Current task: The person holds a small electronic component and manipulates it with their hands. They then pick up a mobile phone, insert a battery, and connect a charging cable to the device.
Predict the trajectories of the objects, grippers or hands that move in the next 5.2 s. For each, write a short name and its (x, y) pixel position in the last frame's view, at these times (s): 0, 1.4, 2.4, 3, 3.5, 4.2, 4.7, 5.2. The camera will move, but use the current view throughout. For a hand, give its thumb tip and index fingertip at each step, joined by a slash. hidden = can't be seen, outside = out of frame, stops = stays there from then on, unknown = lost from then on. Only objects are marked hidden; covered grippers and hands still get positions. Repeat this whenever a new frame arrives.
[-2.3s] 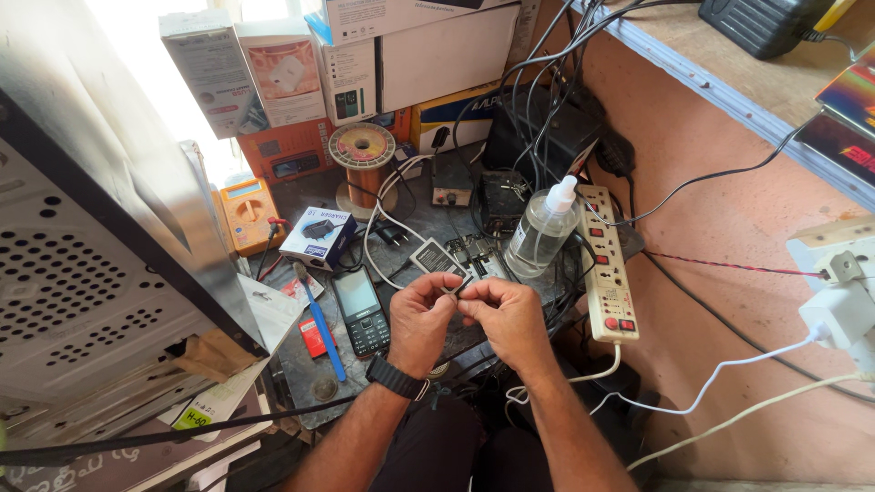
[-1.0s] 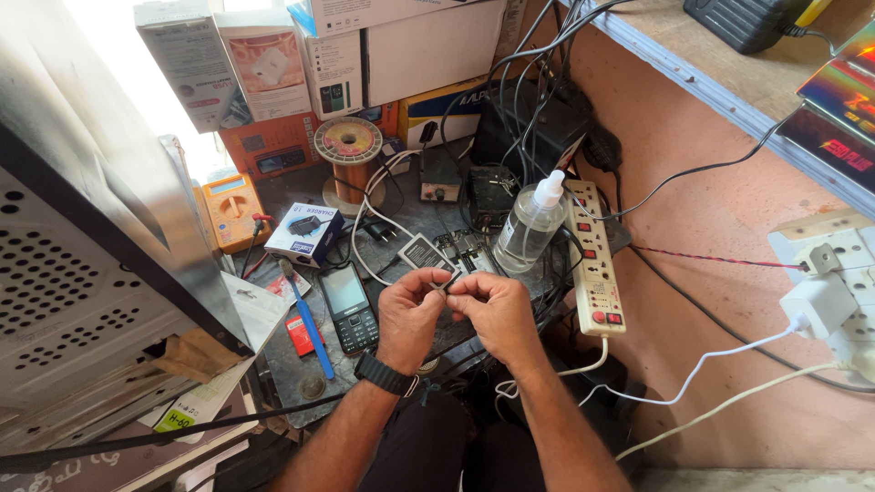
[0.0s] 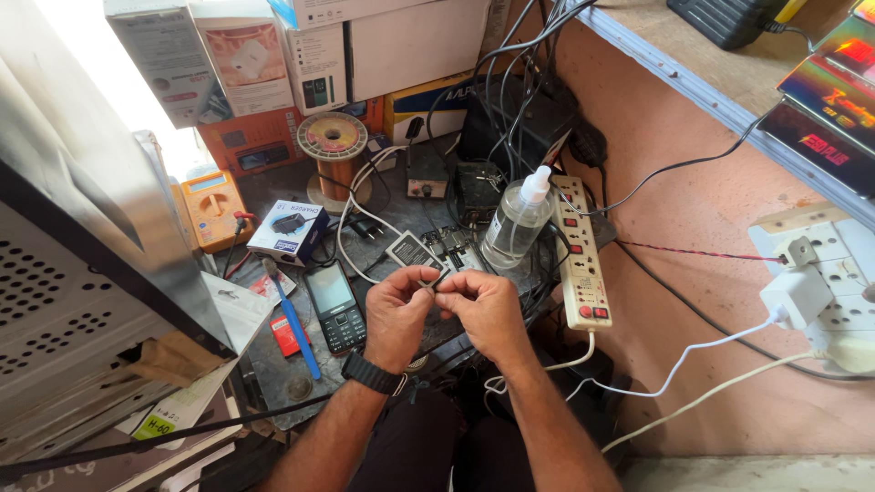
flat phone battery: (416, 256) (411, 256) (409, 256) (400, 257) (413, 267) (497, 301) (487, 297) (531, 291)
orange and black keypad phone: (336, 307) (336, 307) (336, 307) (336, 307) (336, 307) (343, 290) (348, 277) (348, 246)
left hand: (430, 289)/(435, 274) (428, 290)/(432, 274) (428, 289)/(432, 275) (418, 283)/(425, 271) (418, 289)/(401, 257) (381, 336)/(344, 322) (374, 333)/(322, 292) (348, 307)/(332, 296)
right hand: (438, 296)/(436, 290) (436, 299)/(434, 295) (436, 298)/(435, 293) (451, 285)/(451, 284) (452, 256)/(461, 239) (499, 303)/(495, 276) (498, 303)/(489, 288) (562, 294)/(544, 279)

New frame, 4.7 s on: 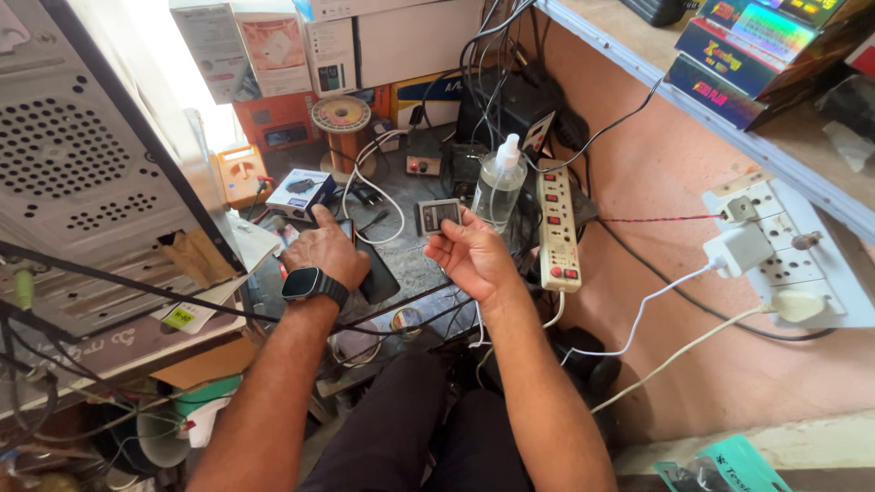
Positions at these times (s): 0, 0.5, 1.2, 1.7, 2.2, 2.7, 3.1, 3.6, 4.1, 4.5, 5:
flat phone battery: (439, 216) (469, 204) (423, 203) (381, 194) (360, 202) (415, 195) (404, 187) (387, 184) (356, 199) stops
orange and black keypad phone: (344, 230) (344, 203) (395, 220) (396, 222) (396, 224) (401, 212) (382, 211) (384, 219) (386, 219) stops
left hand: (350, 248)/(310, 211) (331, 229)/(319, 220) (348, 187)/(387, 189) (340, 184)/(382, 194) (341, 184)/(377, 200) (366, 209)/(336, 164) (332, 182)/(370, 186) (304, 174)/(367, 186) (303, 176)/(369, 189) (317, 178)/(367, 196) (315, 180)/(367, 198)
right hand: (447, 220)/(441, 210) (492, 205)/(480, 195) (430, 204)/(432, 179) (393, 193)/(403, 168) (364, 200)/(365, 179) (424, 192)/(431, 173) (423, 182)/(432, 167) (401, 172)/(398, 168) (368, 185)/(371, 176) (361, 194)/(361, 176) (359, 199)/(361, 179)

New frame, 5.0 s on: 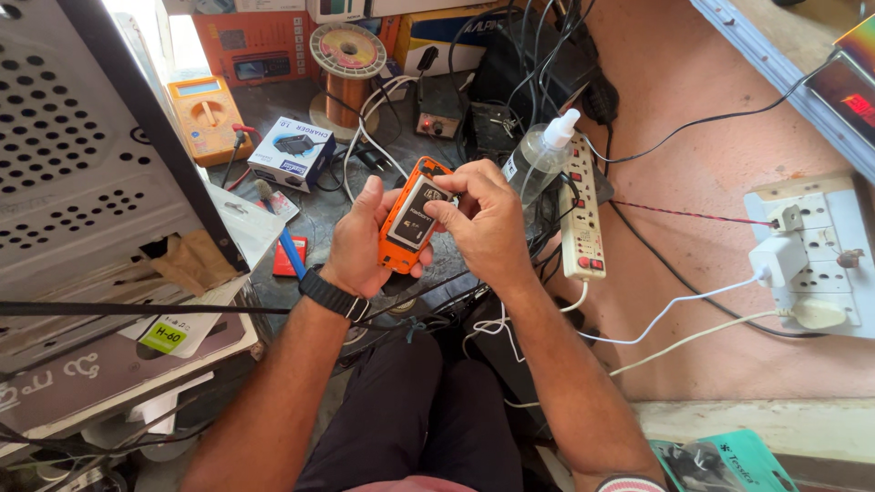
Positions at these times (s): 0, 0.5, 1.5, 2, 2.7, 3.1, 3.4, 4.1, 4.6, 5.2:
orange and black keypad phone: (416, 215) (414, 214) (414, 213) (422, 208) (385, 204) (413, 211) (448, 215) (449, 213) (435, 204) (468, 246)
left hand: (367, 176)/(430, 202) (368, 175)/(432, 200) (396, 192)/(434, 200) (390, 200)/(434, 197) (395, 200)/(410, 187) (422, 207)/(437, 198) (455, 205)/(472, 198) (452, 203)/(469, 201) (437, 192)/(461, 190) (477, 236)/(485, 231)
right hand: (428, 208)/(434, 184) (435, 196)/(433, 183) (433, 196)/(433, 177) (456, 187)/(457, 171) (517, 265)/(520, 261) (489, 275)/(497, 263) (490, 266)/(501, 262) (489, 265)/(496, 264) (520, 286)/(531, 274) (522, 233)/(515, 226)

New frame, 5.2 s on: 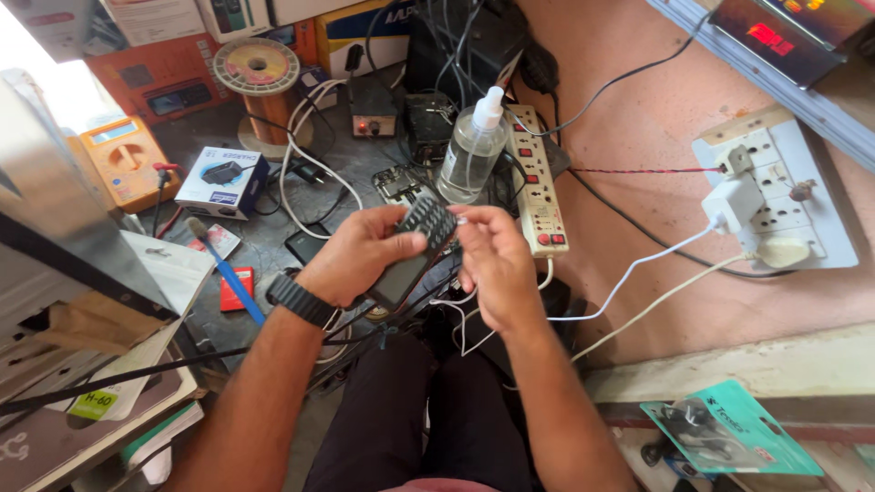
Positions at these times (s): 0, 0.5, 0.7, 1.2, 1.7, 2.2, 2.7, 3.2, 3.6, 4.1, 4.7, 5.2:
orange and black keypad phone: (413, 250) (421, 200) (383, 183) (381, 201) (385, 207) (385, 207) (383, 207) (380, 200) (374, 189) (377, 191) (355, 191) (343, 195)
left hand: (419, 238)/(429, 230) (389, 197)/(400, 179) (404, 199)/(376, 168) (370, 196)/(368, 170) (375, 199)/(376, 177) (374, 199)/(370, 175) (372, 199)/(364, 172) (375, 198)/(353, 159) (381, 199)/(335, 140) (386, 201)/(340, 140) (362, 194)/(329, 143) (348, 199)/(336, 158)
right hand: (464, 228)/(458, 220) (455, 206)/(456, 204) (432, 209)/(436, 202) (422, 252)/(430, 238) (400, 250)/(408, 239) (398, 248)/(405, 237) (409, 247)/(407, 246) (410, 248)/(408, 247) (415, 246)/(413, 243) (414, 244)/(412, 245) (443, 245)/(434, 249) (366, 325)/(372, 327)

